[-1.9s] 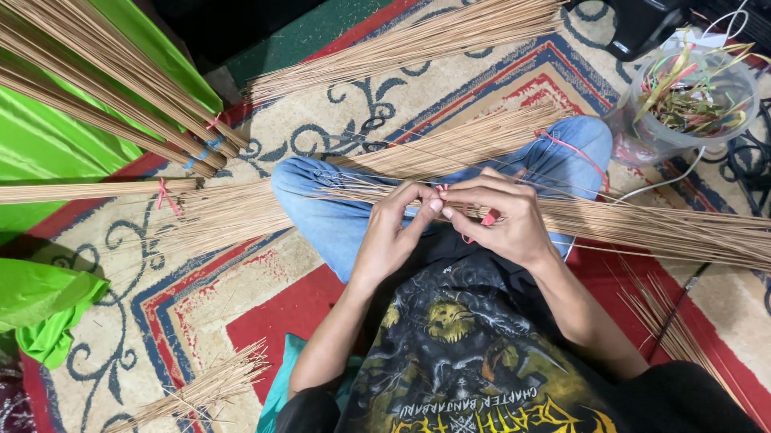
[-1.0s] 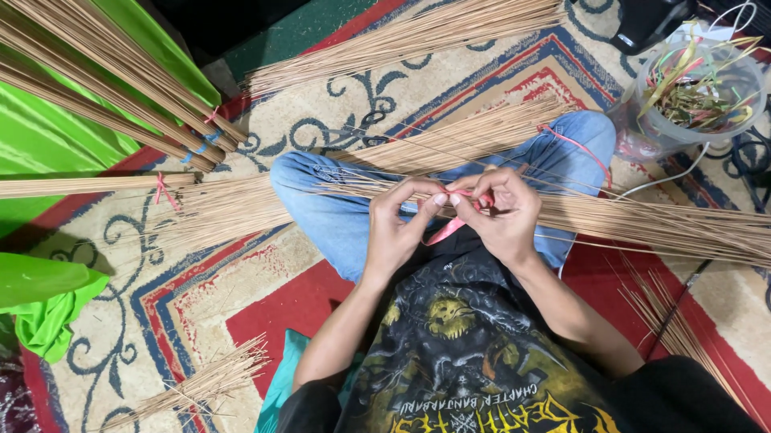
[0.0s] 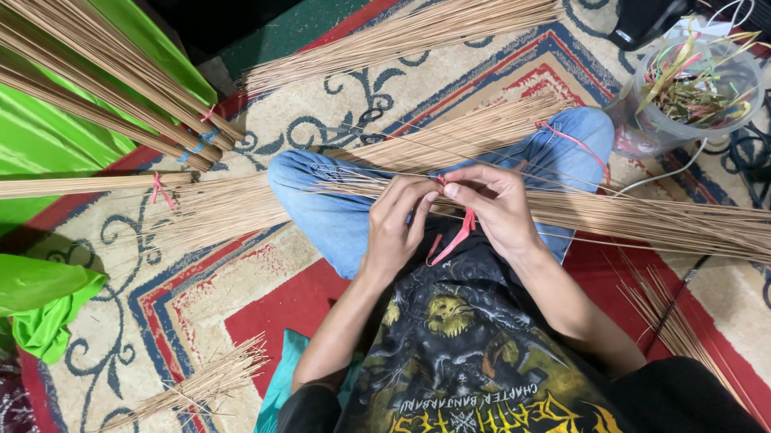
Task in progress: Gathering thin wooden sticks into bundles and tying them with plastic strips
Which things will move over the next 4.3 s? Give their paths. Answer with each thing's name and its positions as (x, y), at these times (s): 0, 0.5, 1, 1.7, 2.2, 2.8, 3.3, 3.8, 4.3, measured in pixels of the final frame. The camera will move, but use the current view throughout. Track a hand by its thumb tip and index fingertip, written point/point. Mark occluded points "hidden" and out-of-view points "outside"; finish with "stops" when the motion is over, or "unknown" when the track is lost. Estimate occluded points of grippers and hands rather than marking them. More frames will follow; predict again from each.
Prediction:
pink plastic strip: (467, 224) (463, 231) (458, 248) (440, 212) (435, 214) (436, 216) (441, 213) (461, 203) (456, 209)
left hand: (433, 192)/(442, 191) (433, 193)/(440, 194) (415, 176)/(422, 178) (431, 185)/(436, 179) (433, 204)/(439, 203) (428, 196)/(434, 190) (433, 208)/(435, 204) (440, 198)/(440, 192) (444, 206)/(447, 199)
right hand: (448, 189)/(445, 175) (446, 189)/(440, 182) (441, 177)/(430, 182) (442, 187)/(437, 179) (451, 193)/(443, 185) (438, 195)/(436, 200) (440, 219)/(445, 218) (441, 206)/(441, 206) (443, 203)/(445, 205)

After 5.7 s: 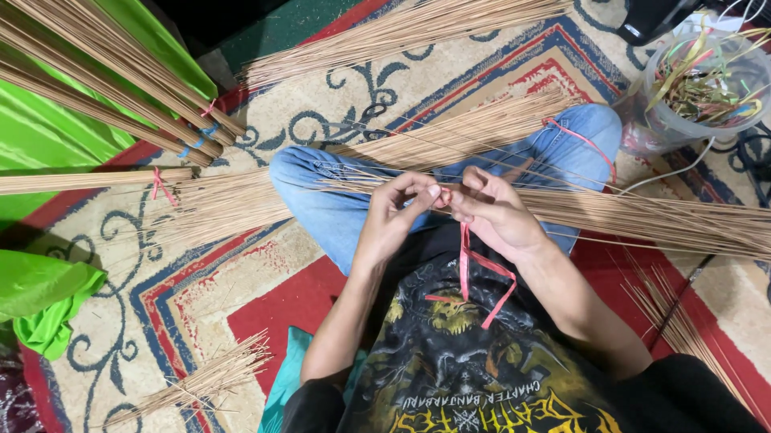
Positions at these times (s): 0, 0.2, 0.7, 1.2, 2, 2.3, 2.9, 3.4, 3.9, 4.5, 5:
pink plastic strip: (465, 250) (468, 245) (467, 241) (469, 240) (474, 241) (483, 233) (467, 242) (483, 211) (474, 209) (483, 239) (484, 239)
left hand: (444, 191)/(447, 191) (439, 183)/(443, 182) (441, 191)/(447, 178) (445, 193)/(448, 180) (433, 196)/(441, 195) (425, 192)/(429, 194) (447, 200)/(445, 187) (442, 188)/(444, 186) (428, 182)/(440, 184) (464, 202)/(458, 183) (452, 188)/(453, 180)
right hand: (448, 197)/(477, 187) (450, 194)/(477, 188) (454, 180)/(477, 184) (452, 183)/(475, 186) (447, 194)/(452, 191) (452, 192)/(453, 181) (443, 199)/(439, 191) (447, 197)/(438, 191) (445, 197)/(440, 189) (445, 186)/(442, 189) (446, 199)/(442, 193)

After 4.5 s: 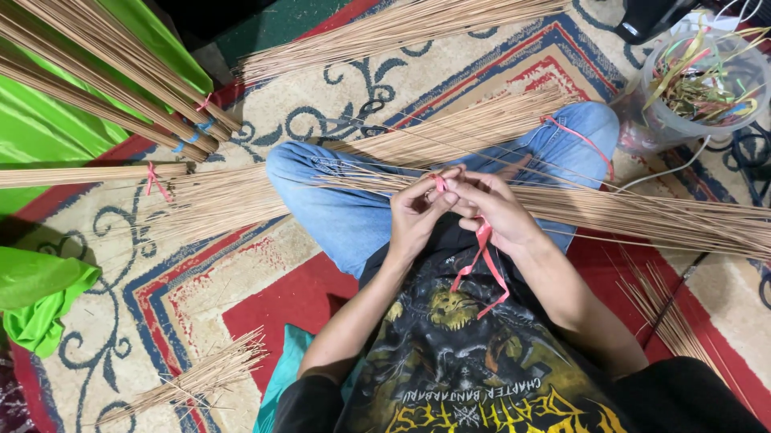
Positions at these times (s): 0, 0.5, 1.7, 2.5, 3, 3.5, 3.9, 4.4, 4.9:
pink plastic strip: (483, 235) (484, 235) (482, 250) (475, 251) (486, 246) (474, 248) (478, 242) (451, 211) (476, 226)
left hand: (464, 197)/(458, 179) (453, 183)/(454, 176) (410, 165)/(412, 167) (413, 172)/(423, 172) (437, 184)/(444, 187) (428, 180)/(435, 185) (405, 165)/(415, 173) (384, 160)/(395, 167) (418, 169)/(425, 173)
right hand: (446, 181)/(442, 184) (447, 194)/(442, 189) (443, 206)/(442, 219) (441, 209)/(446, 219) (457, 211)/(460, 220) (444, 215)/(452, 224) (441, 204)/(438, 216) (457, 208)/(455, 224) (442, 207)/(455, 231)

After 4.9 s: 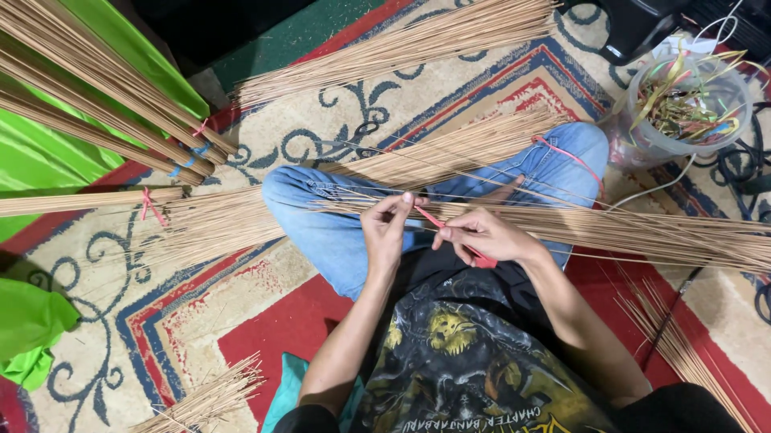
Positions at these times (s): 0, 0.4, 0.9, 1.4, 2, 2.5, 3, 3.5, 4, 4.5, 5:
pink plastic strip: (472, 250) (491, 252) (478, 241) (465, 229) (459, 192) (491, 186) (549, 146) (599, 122) (620, 128) (627, 138) (628, 154)
thin pink plastic strip: (575, 158) (575, 158) (575, 158) (575, 158) (575, 158) (572, 154) (640, 114) outside (747, 104) (762, 98) (762, 98)
left hand: (413, 194)/(420, 198) (358, 187)/(376, 193) (386, 193)/(409, 190) (442, 203)/(447, 214) (392, 185)/(395, 204) (444, 177)/(454, 192) (521, 112)/(532, 132) (585, 81)/(597, 99) (601, 100)/(612, 123) (620, 110)/(621, 132) (591, 125)/(587, 146)
right hand: (438, 232)/(452, 256) (453, 236)/(476, 263) (456, 226)/(453, 249) (455, 214)/(459, 222) (506, 188)/(504, 197) (573, 169)/(590, 151) (618, 141)/(621, 140) outside (691, 116)/(725, 111) (678, 136)/(694, 106) (641, 143)/(637, 144)

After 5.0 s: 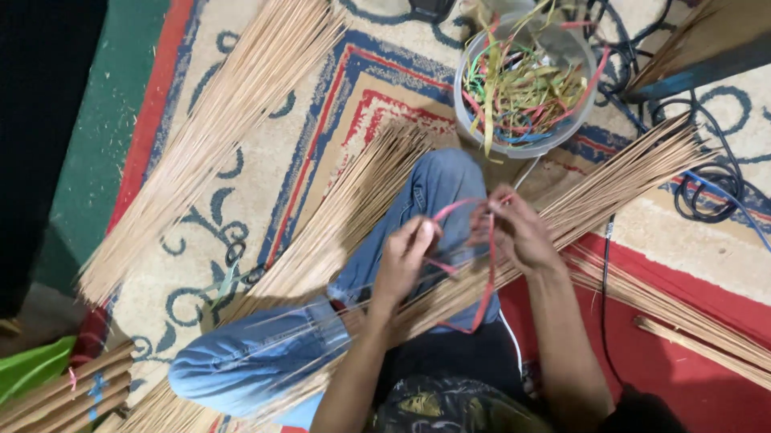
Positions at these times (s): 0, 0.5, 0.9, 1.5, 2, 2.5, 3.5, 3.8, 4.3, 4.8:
bundle of thin wooden sticks: (482, 277) (462, 281) (425, 277) (320, 346) (303, 376) (303, 390) (306, 379) (308, 378) (308, 373) (300, 386)
pink plastic strip: (484, 229) (486, 237) (475, 247) (452, 254) (431, 292) (453, 275) (399, 271) (399, 256) (373, 259) (360, 259)
left hand: (430, 224)/(441, 235) (427, 328)/(415, 268) (404, 307)/(409, 291) (352, 360)/(347, 357) (359, 370)/(355, 367) (361, 359)/(353, 352) (373, 332)/(363, 320) (381, 319)/(375, 308) (391, 312)/(389, 301) (401, 304)/(398, 291)
right hand: (493, 203)/(489, 199) (508, 234)/(492, 227) (450, 301)/(439, 274) (430, 295)/(423, 285) (432, 322)/(416, 312) (406, 304)/(395, 301) (439, 249)/(392, 220) (421, 255)/(385, 210) (404, 266)/(381, 217) (380, 276)/(370, 212)

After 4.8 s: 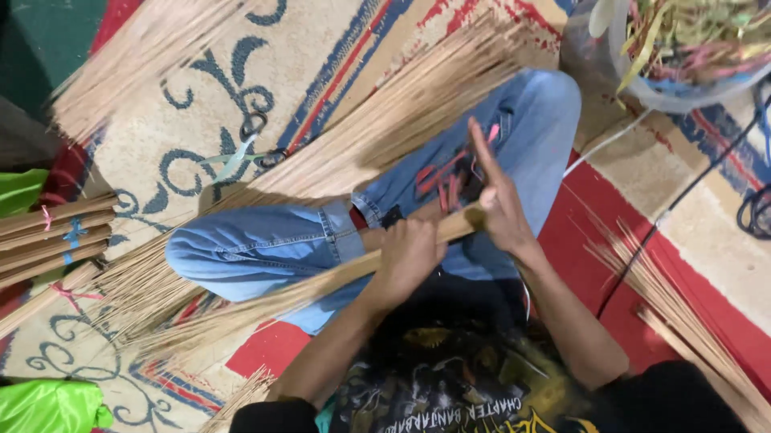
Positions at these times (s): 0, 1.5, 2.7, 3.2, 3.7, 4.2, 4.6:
bundle of thin wooden sticks: (313, 287) (258, 263) (261, 262) (272, 269) (327, 241) (335, 237) (344, 236)
pink plastic strip: (448, 180) (432, 139) (467, 130) (496, 144) (513, 146) (518, 178) (526, 158)
left hand: (440, 237)/(438, 222) (366, 222)/(355, 218) (377, 214)/(373, 204) (412, 220)/(397, 212) (477, 196)/(465, 182) (487, 193)/(474, 174) (495, 194)/(493, 177)
right hand: (473, 209)/(468, 126) (414, 174)/(420, 174) (519, 94)/(489, 71) (512, 183)/(551, 147) (576, 196)/(619, 151) (510, 190)/(517, 181) (544, 161)/(527, 187)

